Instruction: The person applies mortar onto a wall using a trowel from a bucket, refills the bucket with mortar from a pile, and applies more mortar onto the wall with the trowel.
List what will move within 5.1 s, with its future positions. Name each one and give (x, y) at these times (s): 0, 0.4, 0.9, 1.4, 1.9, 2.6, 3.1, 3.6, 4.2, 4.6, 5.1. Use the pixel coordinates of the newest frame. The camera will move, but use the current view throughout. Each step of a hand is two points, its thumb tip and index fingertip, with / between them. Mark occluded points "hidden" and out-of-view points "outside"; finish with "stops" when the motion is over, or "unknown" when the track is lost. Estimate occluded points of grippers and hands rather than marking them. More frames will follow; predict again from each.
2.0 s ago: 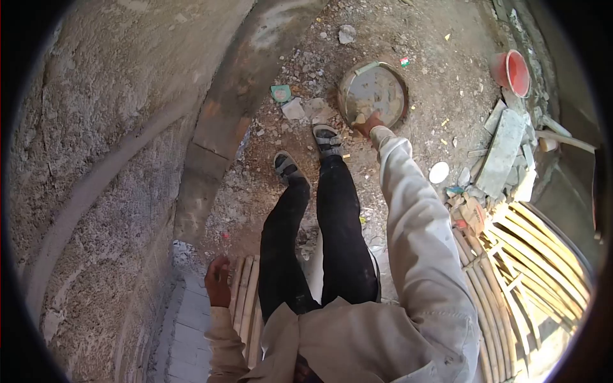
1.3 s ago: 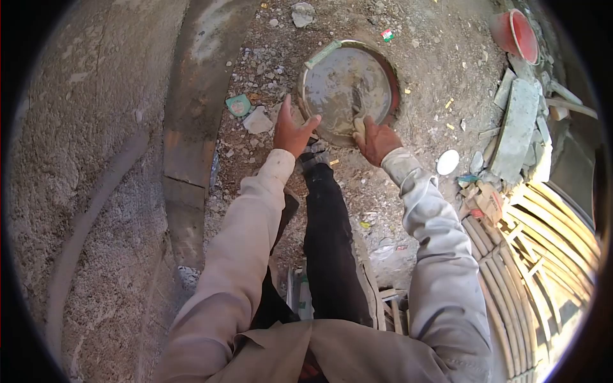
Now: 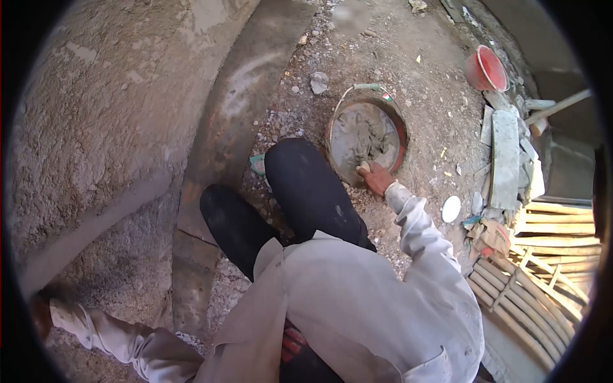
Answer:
wooden-handled trowel: (364, 161) (369, 167) (375, 154) (392, 162) (373, 155) (366, 165) (366, 137) (308, 44) (273, 65) (382, 151) (378, 148)
right hand: (360, 171)/(365, 172) (373, 168)/(374, 176) (371, 166)/(379, 157) (379, 183)/(381, 184) (365, 172)/(366, 170) (363, 183)/(362, 181) (364, 168)/(357, 155) (271, 57)/(288, 51) (253, 114)/(257, 102) (371, 162)/(372, 160) (375, 171)/(369, 164)

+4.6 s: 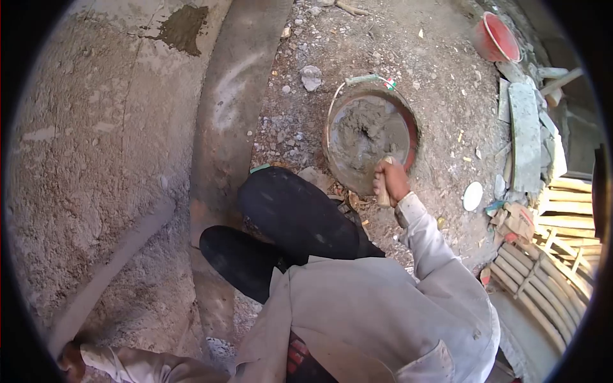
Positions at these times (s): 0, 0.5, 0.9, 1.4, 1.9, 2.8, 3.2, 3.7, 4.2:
wooden-handled trowel: (387, 161) (373, 160) (352, 108) (134, 37) (396, 168) (348, 124) (192, 6) (312, 127) (367, 153)
right hand: (378, 168)/(379, 165) (381, 184)/(374, 177) (336, 149)/(337, 125) (114, 80)/(128, 57) (379, 187)/(381, 184) (344, 169)/(337, 143) (140, 39)/(175, 15) (296, 175)/(296, 161) (368, 165)/(366, 161)

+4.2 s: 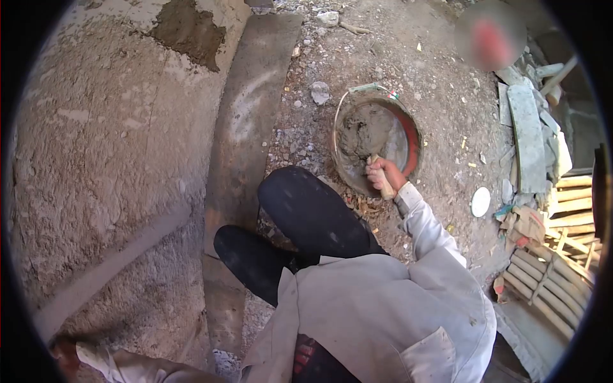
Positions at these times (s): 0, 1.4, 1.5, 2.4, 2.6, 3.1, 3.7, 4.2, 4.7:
wooden-handled trowel: (372, 156) (103, 112) (189, 112) (369, 159) (370, 146) outside (100, 100) (384, 156) (378, 137)
right hand: (373, 167)/(371, 164) (106, 173)/(106, 136) (195, 174)/(193, 145) (373, 177)/(371, 170) (371, 168)/(367, 159) (221, 13)/outside (102, 172)/(104, 136) (380, 164)/(379, 161) (386, 163)/(380, 154)

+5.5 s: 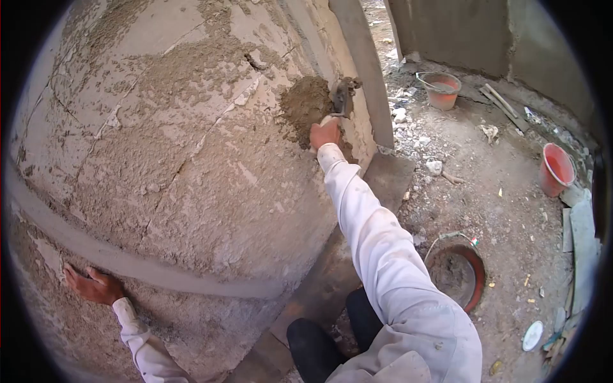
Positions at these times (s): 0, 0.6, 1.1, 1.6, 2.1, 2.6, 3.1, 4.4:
wooden-handled trowel: (340, 109) (465, 297) (442, 301) (438, 275) (320, 211) (448, 279) (438, 296) (375, 230)
left hand: (86, 267)/(66, 264) (102, 282)/(87, 283) (103, 284)/(88, 286) (90, 269)/(73, 269) (93, 266)/(70, 259) (89, 263)/(69, 261) (82, 253)/(67, 258) (92, 268)/(71, 262)
right hand: (314, 125)/(333, 120) (454, 314)/(459, 310) (440, 314)/(440, 311) (429, 295)/(431, 284) (299, 228)/(314, 218) (433, 302)/(441, 296) (438, 307)/(437, 305) (344, 233)/(360, 226)

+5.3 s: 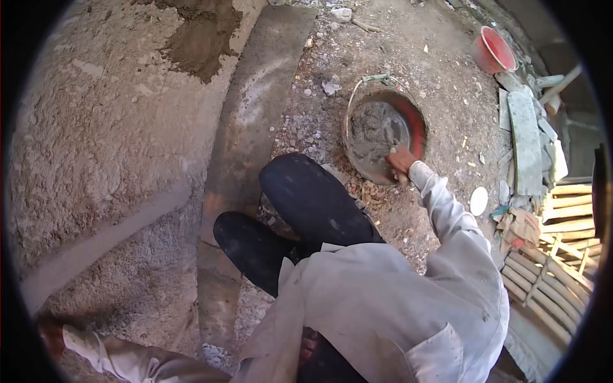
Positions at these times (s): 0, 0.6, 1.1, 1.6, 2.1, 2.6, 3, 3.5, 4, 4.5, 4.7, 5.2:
wooden-handled trowel: (391, 148) (382, 151) (394, 104) (137, 62) (393, 129) (370, 151) (381, 149) (380, 92) (72, 100) (401, 133) (401, 134) (379, 150)
right hand: (386, 159)/(389, 161) (385, 167)/(382, 162) (384, 140)/(382, 117) (117, 106)/(136, 77) (384, 159)/(391, 144) (368, 161)/(370, 162) (385, 166)/(382, 159) (351, 133)/(356, 99) (73, 160)/(76, 126) (394, 156)/(401, 145) (395, 150)/(403, 147) (380, 163)/(378, 160)

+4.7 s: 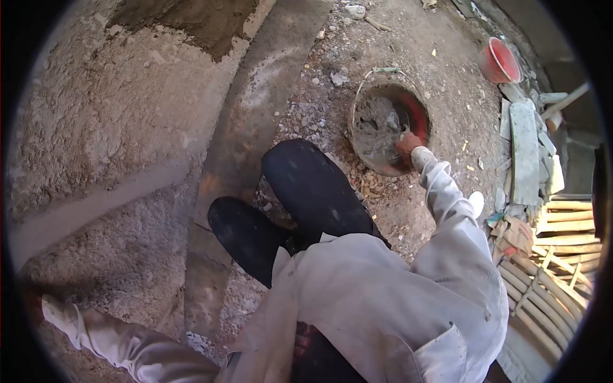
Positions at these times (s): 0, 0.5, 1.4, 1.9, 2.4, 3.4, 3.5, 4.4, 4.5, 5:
wooden-handled trowel: (405, 128) (383, 139) outside (201, 39) (384, 77) (312, 229) (356, 252) (354, 224) (353, 228) (368, 222)
mortar-caked bucket with wire handle: (389, 126) (389, 126) (389, 126) (389, 126) (389, 126) (351, 231) (352, 231) (356, 219) stops
right hand: (398, 143)/(405, 142) (383, 151)/(382, 149) outside (181, 97)/(193, 68) (365, 75)/(370, 79) (303, 256)/(313, 245) (337, 283)/(346, 269) (348, 241)/(356, 229) (350, 245)/(359, 233) (360, 235)/(366, 233)

